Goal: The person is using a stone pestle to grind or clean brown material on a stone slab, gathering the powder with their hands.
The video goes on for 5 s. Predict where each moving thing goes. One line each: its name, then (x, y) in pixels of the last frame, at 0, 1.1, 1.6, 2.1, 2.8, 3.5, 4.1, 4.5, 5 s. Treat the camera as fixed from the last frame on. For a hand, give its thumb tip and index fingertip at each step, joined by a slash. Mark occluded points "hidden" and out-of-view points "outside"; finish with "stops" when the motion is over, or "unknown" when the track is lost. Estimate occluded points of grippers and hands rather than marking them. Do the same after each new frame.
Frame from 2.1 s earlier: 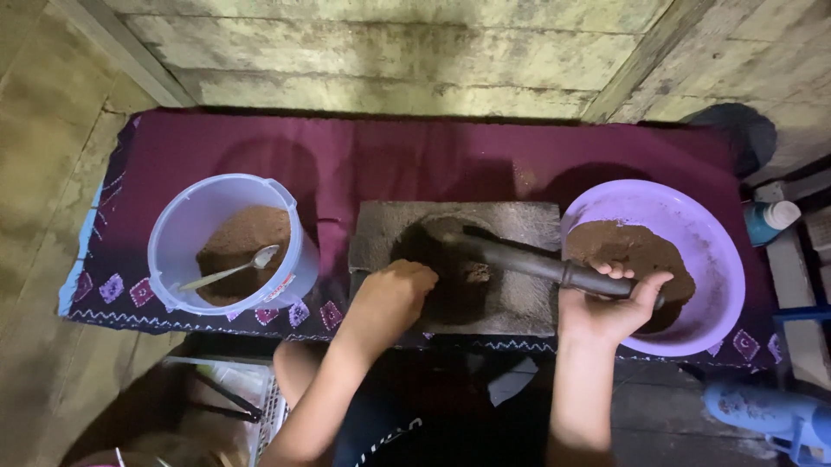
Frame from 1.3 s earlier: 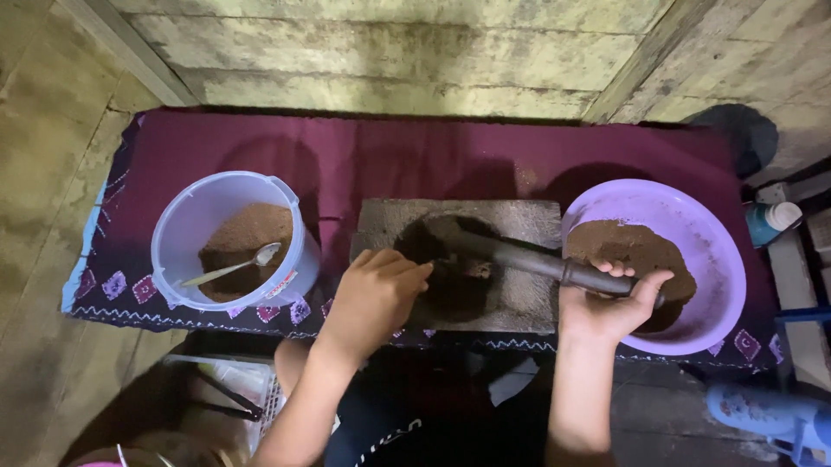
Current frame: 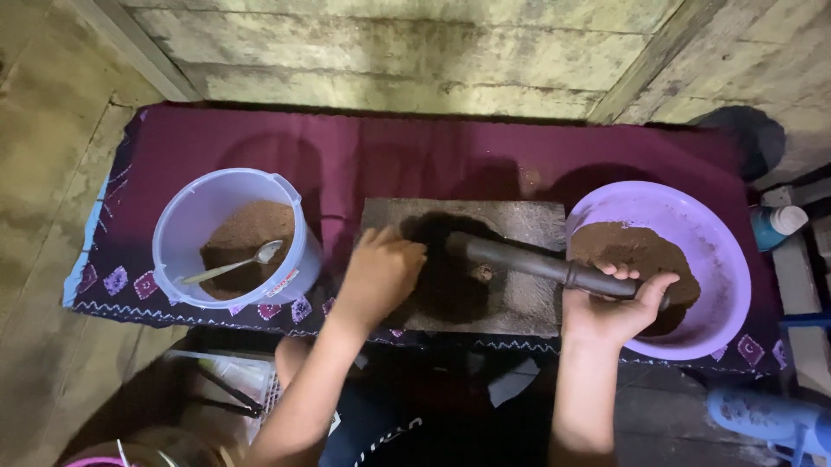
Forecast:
small metal spoon: hidden (462, 269) (467, 268) hidden hidden hidden hidden (460, 276) (445, 263)
left hand: (422, 258)/(419, 264) (444, 278)/(448, 273) (446, 276)/(456, 273) (440, 290)/(447, 284) (424, 271)/(422, 283) (433, 259)/(434, 266) (421, 276)/(422, 273) (447, 289)/(447, 296) (426, 263)/(430, 271)
right hand: (682, 274)/(638, 282) (684, 276)/(639, 284) (685, 276)/(640, 284) (683, 274)/(639, 283) (687, 275)/(643, 284) (687, 275)/(643, 282) (689, 275)/(642, 283) (674, 266)/(642, 284) (660, 257)/(644, 281)

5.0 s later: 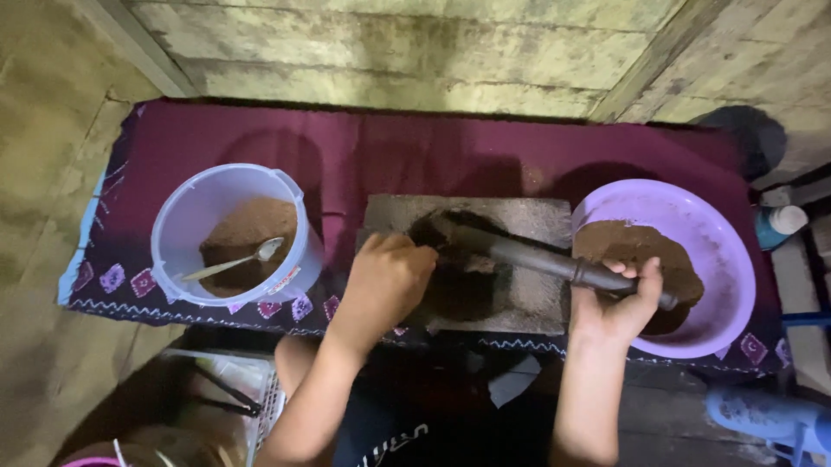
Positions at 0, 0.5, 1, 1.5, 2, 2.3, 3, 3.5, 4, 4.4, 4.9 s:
small metal spoon: (444, 259) (444, 264) (445, 268) (445, 272) (439, 271) (439, 273) (432, 263) (445, 264) (455, 266) (457, 270) (459, 275)
left hand: (425, 260)/(429, 267) (424, 264)/(421, 274) (421, 269)/(417, 280) (427, 269)/(427, 276) (427, 261)/(434, 273) (426, 265)/(436, 272) (422, 278)/(428, 270) (439, 269)/(439, 264) (438, 279)/(447, 264) (437, 293)/(451, 280) (443, 294)/(455, 283)
right hand: (657, 253)/(642, 276) (657, 257)/(637, 278) (660, 255)/(638, 277) (663, 258)/(641, 280) (667, 261)/(642, 281) (668, 261)/(643, 281) (673, 263)/(644, 283) (668, 262)/(641, 279) (672, 264)/(644, 281) stops

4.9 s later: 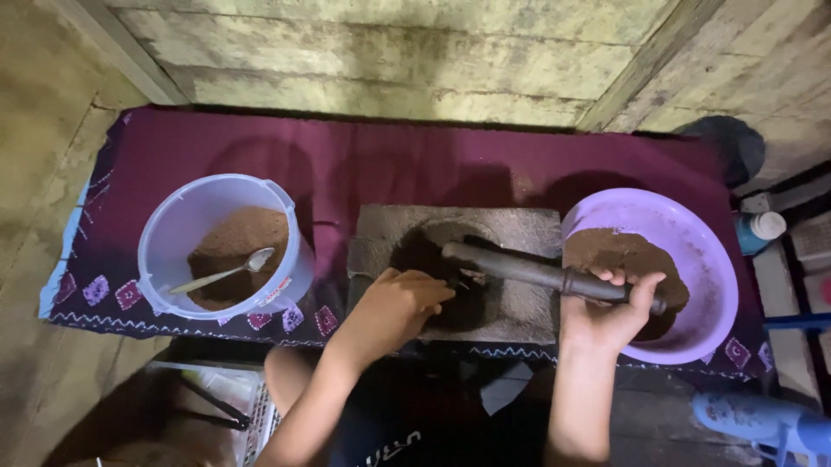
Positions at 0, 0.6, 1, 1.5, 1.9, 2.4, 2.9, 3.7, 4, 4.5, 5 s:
small metal spoon: (454, 285) (455, 283) (464, 272) (453, 271) (418, 277) (441, 304) (444, 284) hidden hidden (435, 272) (420, 256)
left hand: (438, 304)/(450, 293) (438, 299)/(450, 294) (445, 286)/(450, 282) (431, 266)/(434, 273) (401, 291)/(405, 285) (425, 319)/(433, 307) (423, 290)/(430, 299) (432, 285)/(433, 299) (419, 288)/(423, 293) (416, 283)/(423, 280) (411, 259)/(413, 264)

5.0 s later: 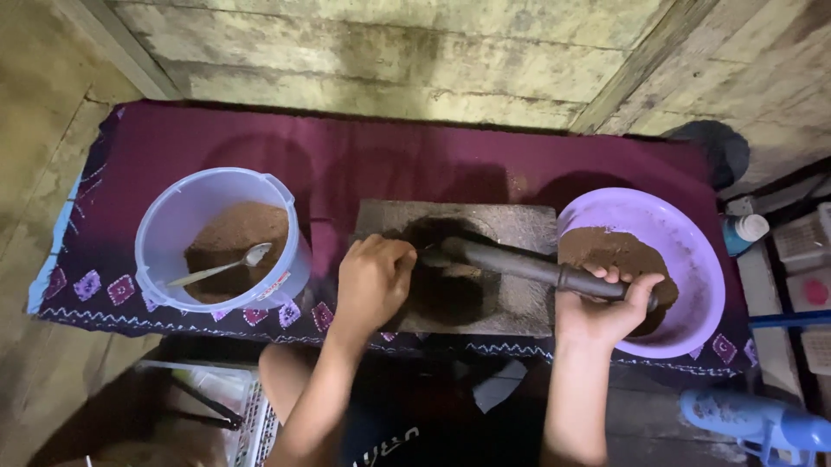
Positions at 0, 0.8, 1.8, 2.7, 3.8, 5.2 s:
dark stone pestle: (548, 272) (561, 306) (514, 325) (510, 317) (518, 318) (591, 329)
small metal spoon: (421, 250) (409, 250) (413, 257) (408, 265) (408, 262) (440, 283)
left hand: (411, 253)/(413, 258) (403, 253)/(401, 249) (407, 257)/(403, 250) (404, 255)/(402, 250) (404, 257)/(403, 252) (426, 279)/(428, 277)
right hand: (665, 270)/(629, 284) (632, 324)/(634, 330) (523, 358)/(537, 362) (535, 333)/(542, 345) (544, 340)/(557, 350) (690, 366)/(680, 375)

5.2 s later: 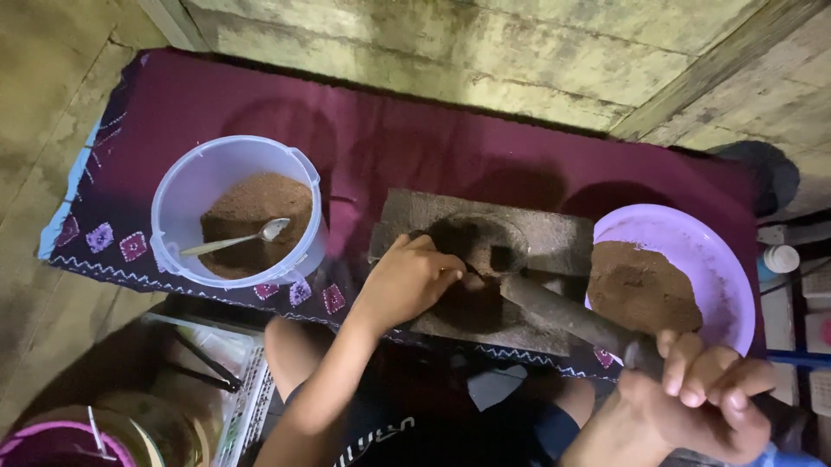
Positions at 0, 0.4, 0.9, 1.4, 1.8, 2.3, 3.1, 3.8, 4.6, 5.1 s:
dark stone pestle: (626, 345) (620, 344) (612, 336) (605, 333) (583, 326) (575, 328) (556, 332) (547, 317) (553, 328) (557, 322)
small metal spoon: (465, 276) hidden hidden hidden hidden hidden (453, 267) (445, 256) (435, 255) (435, 247)
left hand: (451, 271)/(452, 268) (447, 267)/(441, 271) (450, 257)/(448, 251) (458, 288)/(458, 281) (454, 284)/(458, 278) (466, 290)/(470, 278) (461, 267)/(456, 253) (451, 250)/(442, 249) (439, 242)/(440, 231) (445, 244)/(444, 232)
right hand: (734, 399)/(723, 408) (725, 391)/(714, 400) (710, 372)/(703, 384) (704, 368)/(699, 377) (652, 351)/(653, 364) (624, 361)/(635, 371) (590, 361)/(612, 369) (567, 339)/(587, 347) (582, 353)/(606, 356) (591, 350)/(613, 353)

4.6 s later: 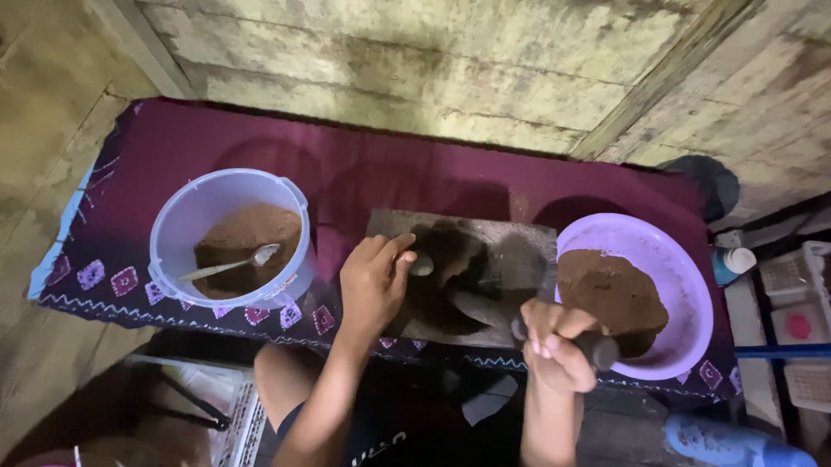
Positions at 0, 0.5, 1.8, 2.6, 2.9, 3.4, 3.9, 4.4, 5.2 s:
dark stone pestle: (522, 324) (526, 320) (504, 310) (520, 327) (509, 313) (510, 310) (525, 318) (515, 312) (550, 328)
left hand: (414, 249)/(415, 241) (420, 252)/(420, 242) (409, 258)/(418, 259) (414, 258)/(420, 259) (420, 263)/(421, 263) (422, 266)/(418, 266) (426, 275)/(422, 278) (430, 269)/(421, 281) (435, 271)/(431, 270)
right hand: (548, 344)/(571, 347) (557, 341)/(577, 343) (498, 320)/(518, 326) (542, 348)/(563, 354) (531, 325)/(549, 329) (539, 318)/(547, 324) (560, 331)/(568, 337) (535, 326)/(558, 326) (601, 354)/(608, 361)

